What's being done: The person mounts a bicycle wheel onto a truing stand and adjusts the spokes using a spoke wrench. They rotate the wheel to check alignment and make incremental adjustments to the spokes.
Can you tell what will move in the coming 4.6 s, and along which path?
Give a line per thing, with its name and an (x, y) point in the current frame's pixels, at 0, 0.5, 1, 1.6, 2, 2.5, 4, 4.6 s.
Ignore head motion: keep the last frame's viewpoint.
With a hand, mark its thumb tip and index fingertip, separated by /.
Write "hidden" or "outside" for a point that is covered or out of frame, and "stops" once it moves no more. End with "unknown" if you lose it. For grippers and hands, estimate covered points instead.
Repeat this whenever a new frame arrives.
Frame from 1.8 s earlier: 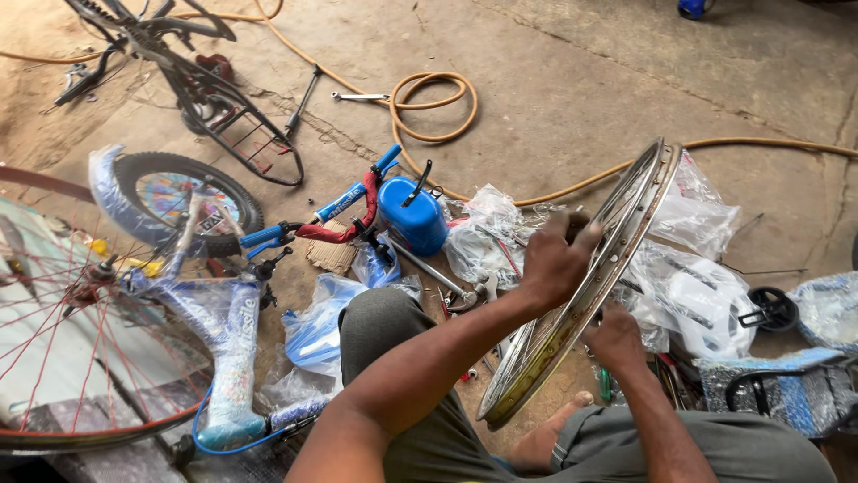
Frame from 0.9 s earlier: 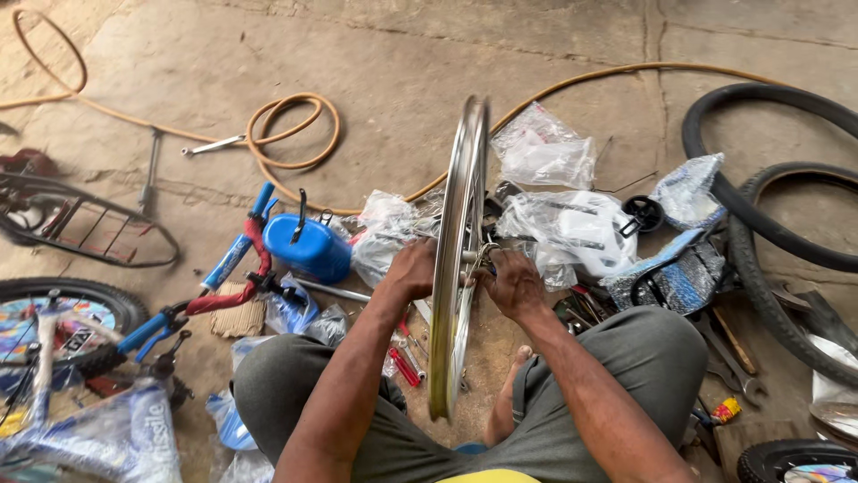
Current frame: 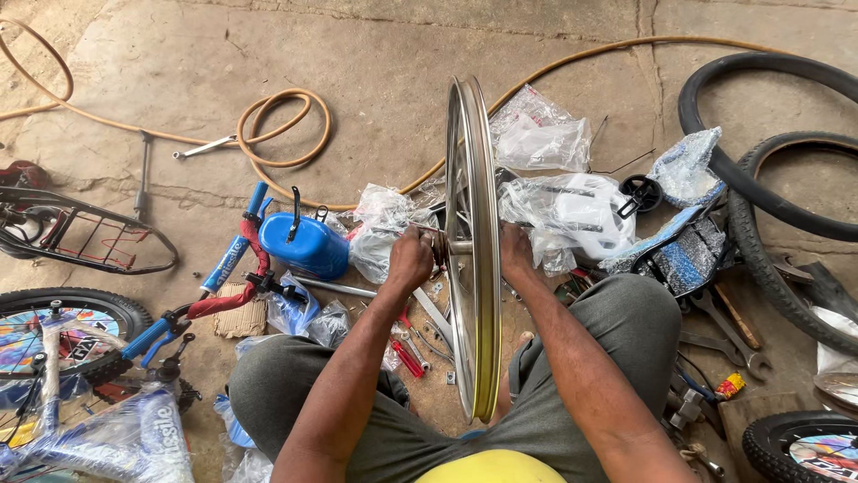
bare silver spoked wheel with yellow rim strip: (473, 248) (473, 244) (469, 240) (473, 231) (476, 223) (450, 219) (465, 209) (479, 206)
left hand: (426, 233)/(421, 235) (432, 242)/(425, 239) (427, 249)/(429, 249) (429, 236)/(431, 240) (429, 228)/(433, 229) (413, 224)/(416, 216) (476, 311)/(473, 312) (474, 307)/(453, 299)
right hand: (487, 220)/(491, 229) (485, 208)/(490, 216) (493, 229)/(488, 235) (488, 217)/(485, 215) (490, 203)/(487, 205) (478, 209)/(479, 212) (492, 191)/(490, 190) (517, 131)/(518, 144)

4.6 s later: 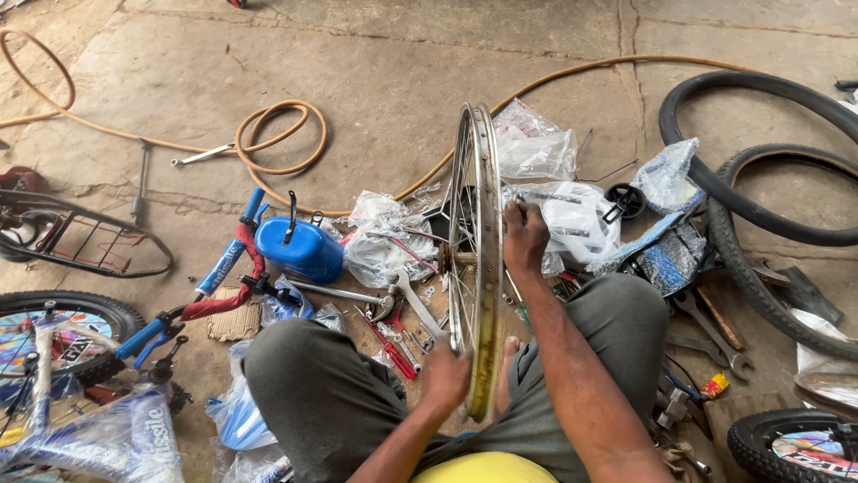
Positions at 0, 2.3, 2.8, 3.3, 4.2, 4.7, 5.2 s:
bare silver spoked wheel with yellow rim strip: (476, 258) (434, 198) stops
small black-tyred wheel with colourful GAVY disc: (811, 451) (811, 451) (811, 451) (811, 451) (759, 321) (757, 310) (718, 262)
left hand: (469, 346)/(450, 337) (702, 378)/(690, 360) (704, 371)/(692, 356) (706, 370)/(695, 355) (755, 333)/(735, 302) (741, 351)/(722, 334) (741, 388)/(725, 360)

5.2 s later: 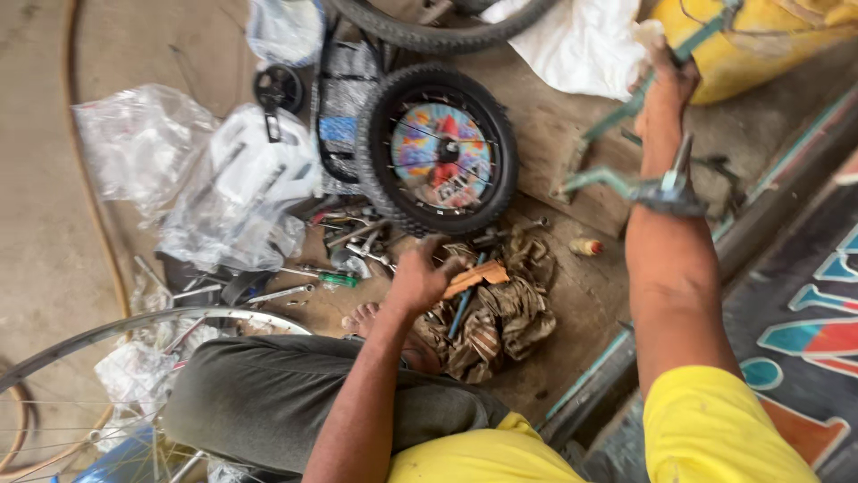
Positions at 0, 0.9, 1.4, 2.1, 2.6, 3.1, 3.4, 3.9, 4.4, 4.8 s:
bare silver spoked wheel with yellow rim strip: (147, 409) (147, 409) (204, 443) outside outside outside outside outside outside outside
green truing stand with wooden base: (606, 148) (632, 227) (375, 179) (131, 342) (262, 390) (267, 390) (281, 362) stops
left hand: (462, 259)/(444, 236) (466, 287)/(461, 249) outside outside outside outside outside outside outside outside
right hand: (664, 27)/(664, 36) (710, 109)/(737, 129) (570, 152)/(593, 154) (44, 96)/(87, 117) (194, 378)/(210, 359) (195, 357)/(183, 359) (236, 323)/(233, 325) (236, 322)/(231, 323) (223, 323)/(217, 325) (237, 324)/(224, 327)

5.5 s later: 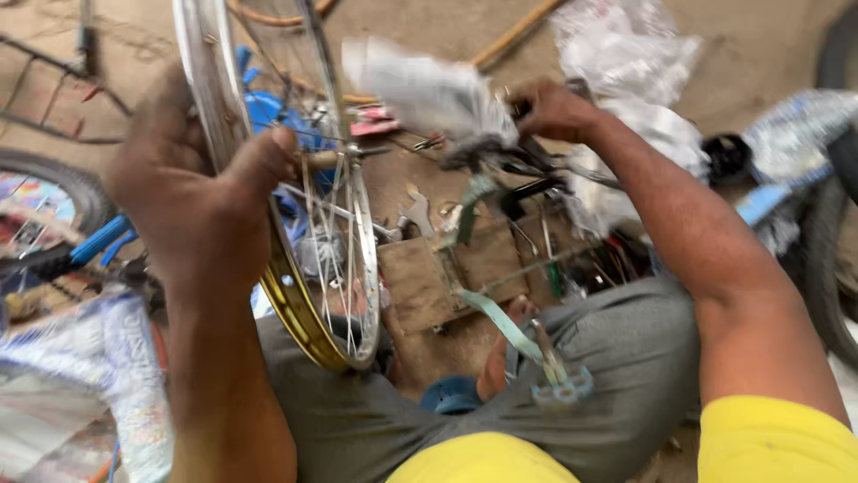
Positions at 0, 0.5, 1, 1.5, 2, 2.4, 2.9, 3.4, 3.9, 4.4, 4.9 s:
bare silver spoked wheel with yellow rim strip: (302, 161) (340, 146) (338, 170) (317, 166) (288, 125) (274, 115) (285, 135) (317, 152) (317, 162) (312, 160) (293, 142)
green truing stand with wooden base: (463, 268) (463, 268) (463, 268) (456, 272) (482, 252) (489, 180) (464, 185) (458, 202) stops
crumpled translucent plastic bag: (426, 91) (760, 69) (791, 277) (818, 262) stops
black training wheel with bracket: (523, 197) (523, 197) (523, 197) (523, 197) (523, 197) (523, 197) (523, 197) (523, 197) (483, 266) (501, 258) (565, 269)
left hand: (276, 127)/(226, 49) (310, 68)/(275, 5) (325, 72)/(304, 51) (293, 91)/(271, 62) (202, 79)/(184, 66) (197, 83)/(162, 47) (241, 81)/(229, 72) (293, 83)/(282, 66) (291, 68)/(279, 101) (292, 67)/(282, 94) (259, 79)/(212, 38)
right hand: (513, 138)/(502, 124) (803, 98)/(818, 73) (760, 222)/(807, 230) (444, 205)/(443, 179) (504, 140)/(507, 143) (596, 75)/(598, 102) (520, 113)/(545, 116) (524, 203)/(543, 209) (481, 244)/(502, 243) (495, 239)/(493, 230) (676, 194)/(675, 203)

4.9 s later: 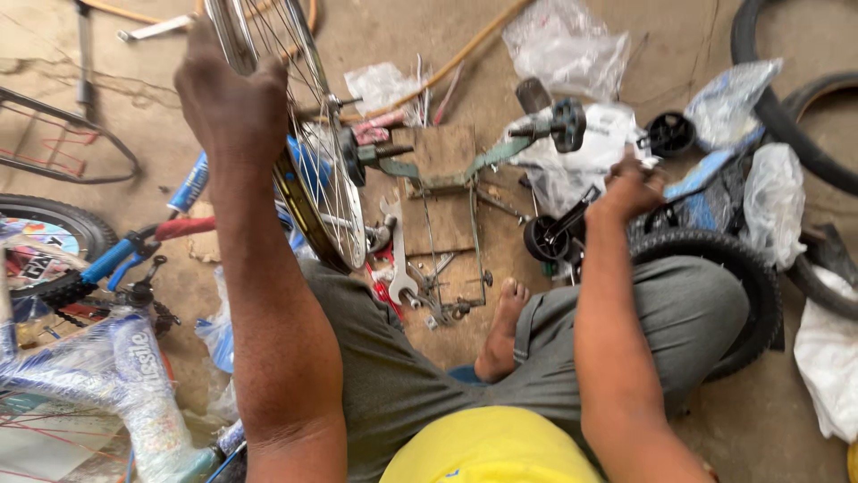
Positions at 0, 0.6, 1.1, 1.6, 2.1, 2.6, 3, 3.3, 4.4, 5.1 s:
bare silver spoked wheel with yellow rim strip: (299, 121) (304, 97) (295, 90) (287, 89) (294, 87) (294, 89) (295, 93) (296, 91) (299, 95) (305, 83)
black training wheel with bracket: (552, 235) (540, 221) stops
left hand: (268, 65)/(228, 33) (283, 69)/(247, 50) (278, 60)/(235, 37) (266, 66)/(211, 26) (274, 68)/(224, 23) (276, 70)/(225, 26) (279, 69)/(224, 22) (281, 70)/(227, 21) (293, 69)/(234, 21) (297, 64)/(245, 13)
right hand: (637, 151)/(638, 160) (408, 139)/(403, 135) (396, 131)/(394, 126) (388, 127)/(395, 136) (390, 128)/(396, 140) (390, 136)/(391, 139) (391, 128)/(393, 139) (390, 131)/(393, 141) (386, 135)/(385, 141) (374, 134)/(380, 142)

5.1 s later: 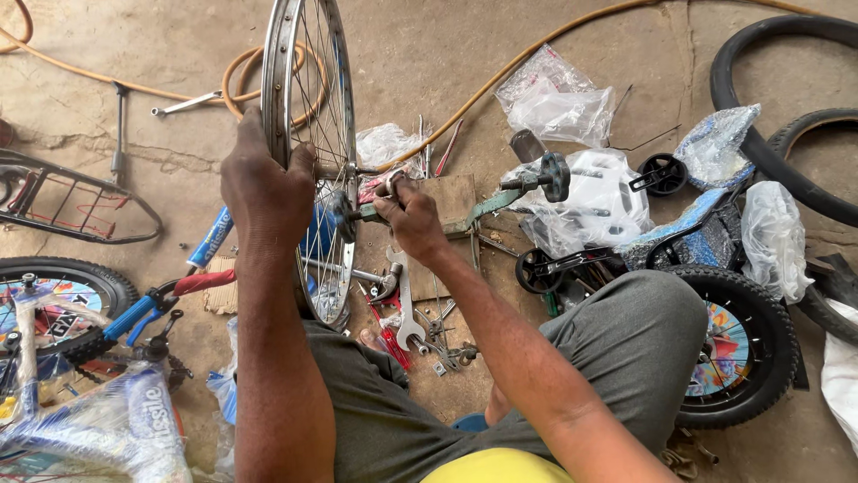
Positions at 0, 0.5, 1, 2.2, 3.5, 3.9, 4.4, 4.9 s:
bare silver spoked wheel with yellow rim strip: (312, 161) (305, 159) (304, 155) (303, 159) (242, 81) (411, 137) (448, 215) (466, 222)
left hand: (306, 147)/(262, 110) (301, 144)/(260, 112) (297, 147)/(253, 111) (304, 150)/(271, 124) (249, 190)/(158, 167) (426, 234)/(371, 226) (476, 273)/(434, 240) (511, 280)/(479, 245)
right hand: (376, 197)/(382, 203) (376, 189)/(381, 198) (381, 193)/(389, 196) (380, 189)/(385, 200) (565, 136)/(553, 161) (567, 137)/(566, 151) (552, 149)/(554, 168) (477, 245)/(483, 230)

